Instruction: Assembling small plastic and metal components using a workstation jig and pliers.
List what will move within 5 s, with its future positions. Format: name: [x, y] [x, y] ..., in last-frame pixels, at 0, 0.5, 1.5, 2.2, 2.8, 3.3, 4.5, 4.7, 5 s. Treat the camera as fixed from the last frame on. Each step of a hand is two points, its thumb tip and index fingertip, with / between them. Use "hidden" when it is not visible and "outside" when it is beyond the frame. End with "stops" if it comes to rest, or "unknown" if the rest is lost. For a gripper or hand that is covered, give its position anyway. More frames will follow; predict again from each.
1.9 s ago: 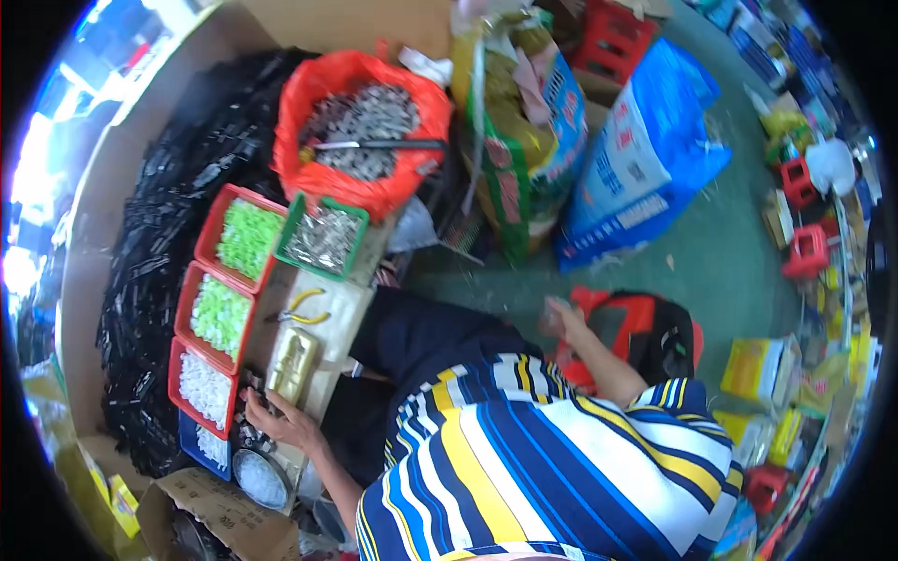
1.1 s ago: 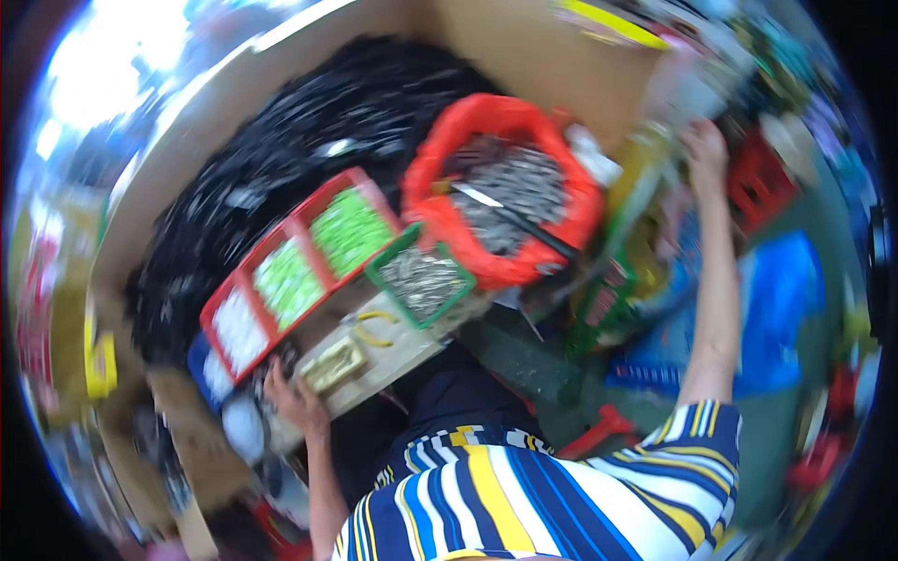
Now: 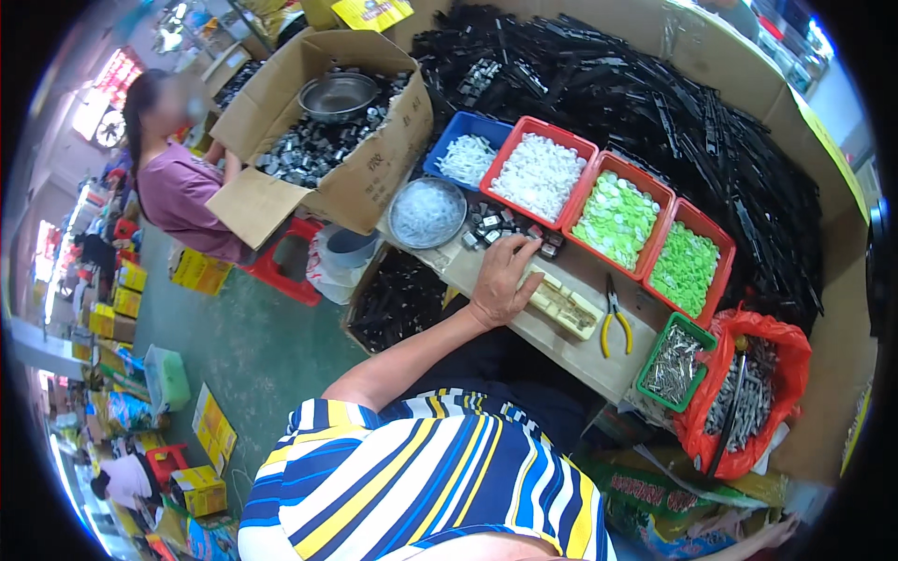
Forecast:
black plastic housing base: hidden hidden [513, 145] [550, 288] stops
small silver motor: hidden hidden hidden hidden hidden [552, 258] [538, 280] stops
left hand: [540, 276]/[534, 241] [550, 287]/[547, 248] [538, 284]/[535, 251] [500, 280]/[500, 255] [525, 264]/[534, 242] [539, 261]/[548, 257] [536, 278]/[535, 277] [531, 266]/[531, 258] [550, 196]/[553, 190]
right hand: [797, 503]/[804, 507] [829, 355]/[841, 336] [547, 163]/[545, 153] [556, 309]/[562, 303] [552, 263]/[559, 254] [556, 272]/[559, 255] [545, 301]/[556, 283] [632, 322]/[641, 312] [692, 370]/[698, 365]

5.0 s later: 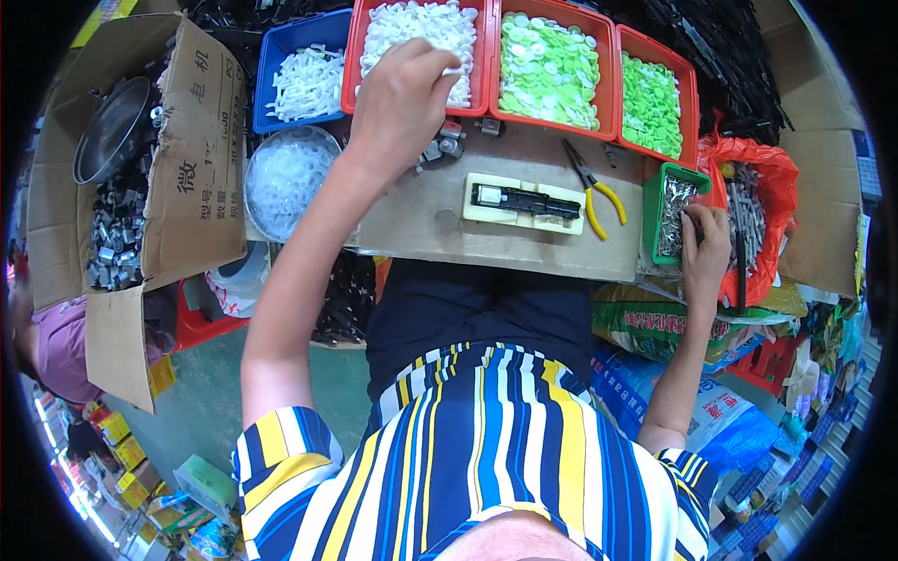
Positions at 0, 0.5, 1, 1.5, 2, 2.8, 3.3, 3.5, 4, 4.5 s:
small white plastic gear: hidden hidden [522, 142] [519, 165] [533, 176] [520, 197] [498, 193] [496, 195] [508, 196] hidden
thin metal pin: hidden hidden [546, 187] [524, 176] [528, 185] [524, 200] [504, 195] [503, 197] [515, 196] hidden
left hand: [451, 74]/[452, 64] [451, 46]/[450, 38] [515, 140]/[512, 134] [510, 165]/[509, 159] [521, 170]/[521, 163] [524, 218]/[520, 188] [493, 235]/[499, 200] [493, 240]/[502, 206] [507, 233]/[510, 205] [549, 153]/[550, 135]
right hand: [690, 217]/[693, 210] [688, 212]/[691, 206] [552, 193]/[552, 193] [524, 183]/[522, 186] [533, 190]/[530, 193] [528, 198]/[536, 190] [516, 199]/[523, 191] [515, 201]/[522, 193] [530, 202]/[535, 190] [679, 213]/[682, 204]

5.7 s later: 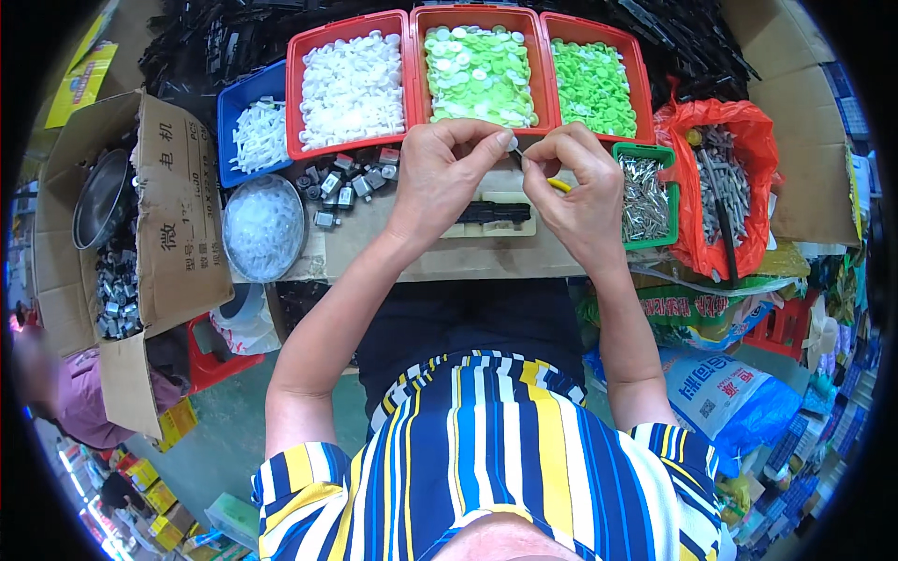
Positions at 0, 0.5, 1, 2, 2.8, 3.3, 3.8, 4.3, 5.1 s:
pale flat plastic gear: [511, 143] [514, 149] [503, 172] [465, 213] [463, 208] hidden hidden hidden hidden
thin metal pin: [521, 153] [520, 161] [509, 175] [468, 215] [468, 211] hidden hidden hidden hidden
small green plastic gear: hidden hidden hidden hidden hidden hidden hidden [570, 145] [496, 194]
thin metal pin: hidden hidden hidden hidden hidden hidden hidden [601, 164] [503, 206]
left hand: [506, 138]/[505, 138] [508, 150]/[505, 142] [494, 176]/[495, 167] [456, 233]/[456, 220] [466, 240]/[468, 225] [584, 130]/[583, 117] [585, 97]/[588, 98] [582, 155]/[578, 143] [490, 209]/[491, 183]
right hand: [531, 164]/[537, 161] [534, 175]/[538, 170] [522, 181]/[527, 176] [480, 212]/[482, 205] [486, 214]/[485, 198] [636, 195]/[642, 189] [641, 194]/[643, 191] [614, 176]/[617, 174] [513, 212]/[518, 209]

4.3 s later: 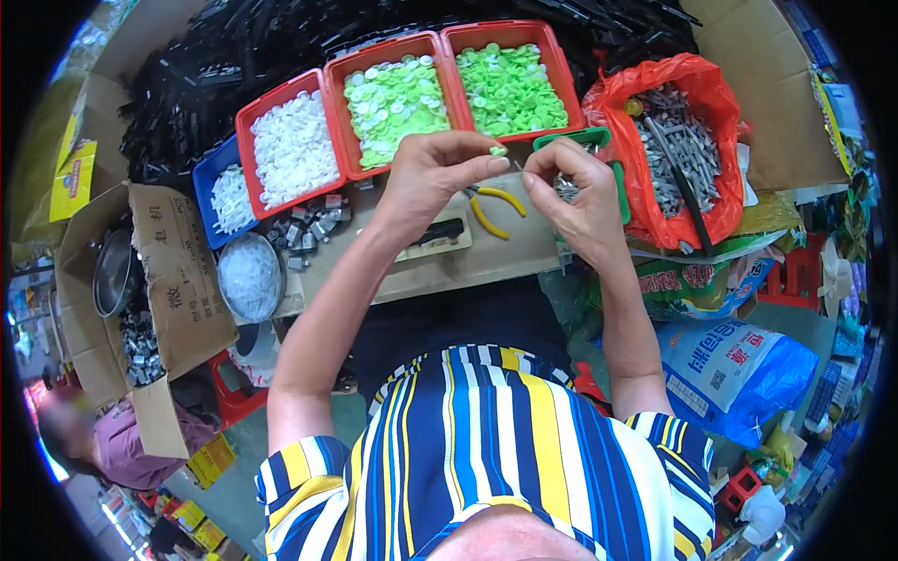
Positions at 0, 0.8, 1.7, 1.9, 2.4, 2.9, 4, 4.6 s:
small green plastic gear: [498, 150] [410, 223] [414, 230] [409, 237] [413, 233] [412, 229] hidden [416, 232]
thin metal pin: [518, 165] [426, 228] [426, 230] [421, 227] [420, 233] [420, 231] hidden hidden
left hand: [498, 161]/[497, 149] [416, 233]/[414, 209] [430, 247]/[424, 214] [425, 252]/[418, 219] [420, 266]/[416, 247] [417, 261]/[417, 242] [414, 267]/[412, 243] [247, 176]/[245, 166]
right hand: [533, 174]/[538, 171] [434, 232]/[440, 228] [429, 234]/[433, 225] [427, 240]/[427, 230] [430, 231]/[429, 225] [432, 230]/[431, 226] [680, 129]/[669, 113] [695, 127]/[692, 102]

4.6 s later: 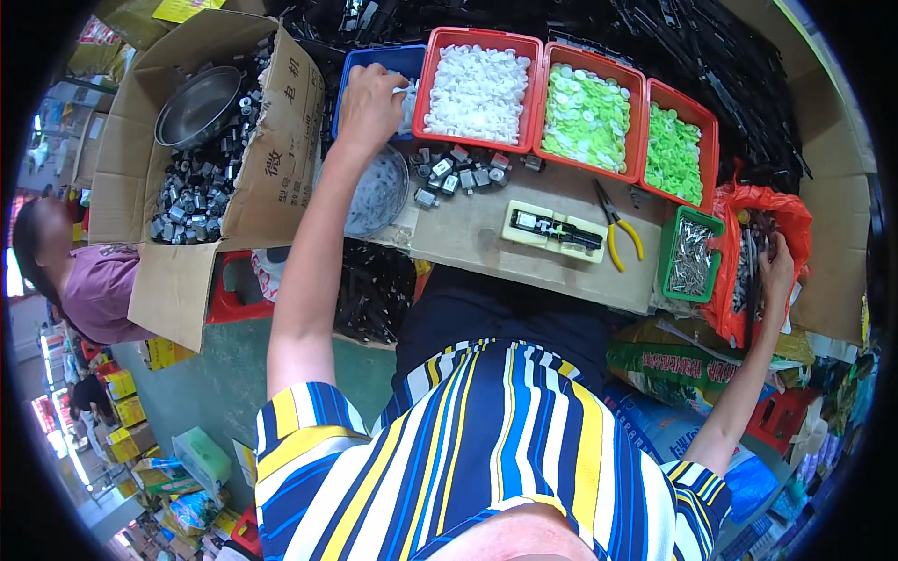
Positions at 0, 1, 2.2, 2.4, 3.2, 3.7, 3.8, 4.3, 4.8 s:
small white plastic rod: [403, 88] [393, 79] [549, 190] [562, 199] [546, 213] [564, 227] [567, 229] hidden hidden
gray plastic shaft: hidden hidden [595, 211] [594, 213] [587, 226] [585, 234] stops
left hand: [401, 92]/[403, 82] [391, 80]/[390, 76] [531, 181]/[529, 169] [549, 193]/[548, 179] [555, 225]/[556, 205] [554, 238]/[561, 218] [557, 238]/[564, 218] [564, 239]/[564, 228] [559, 238]/[562, 230]
right hand: [768, 252]/[774, 231] [778, 245]/[786, 223] [606, 207]/[607, 216] [607, 209]/[608, 222] [605, 220]/[610, 241] [593, 224]/[597, 243] [594, 224]/[597, 242] [584, 234]/[600, 249] [590, 240]/[613, 239]

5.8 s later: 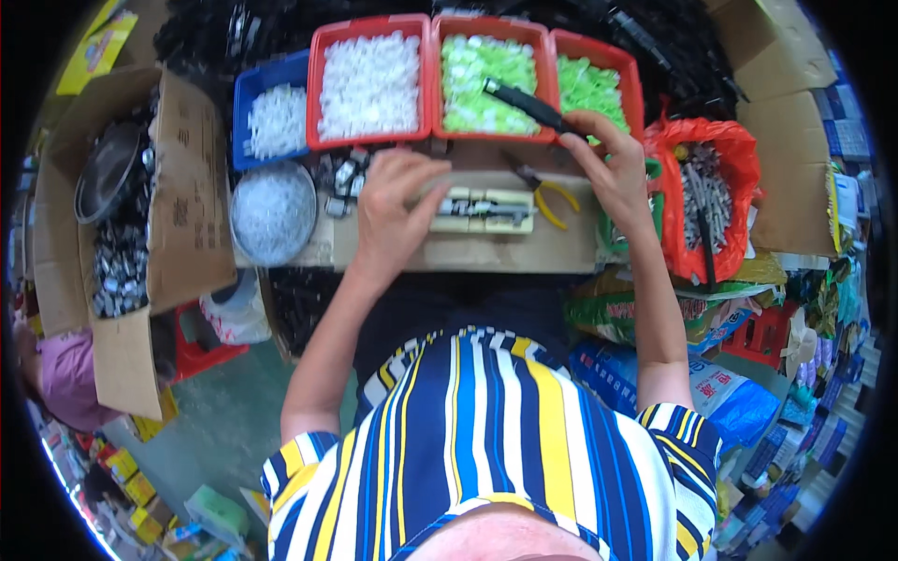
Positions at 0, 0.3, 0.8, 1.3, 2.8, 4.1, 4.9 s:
black plastic housing cover: [530, 107] [481, 198] [477, 205] [495, 210] [483, 201] stops
yellow-headed mallet with black handle: [700, 216] [700, 216] [700, 216] [700, 216] [698, 196] [569, 227] [540, 215]
left hand: [441, 186]/[442, 167] [408, 189]/[404, 174] [416, 198]/[413, 182] [475, 233]/[482, 205] [483, 228]/[489, 204] [492, 256]/[497, 221] [459, 243]/[466, 218]
right hand: [565, 139]/[567, 122] [521, 212]/[520, 190] [516, 219]/[511, 196] [537, 225]/[542, 197] [696, 200]/[698, 187] [552, 237]/[561, 193] [539, 234]/[538, 198]

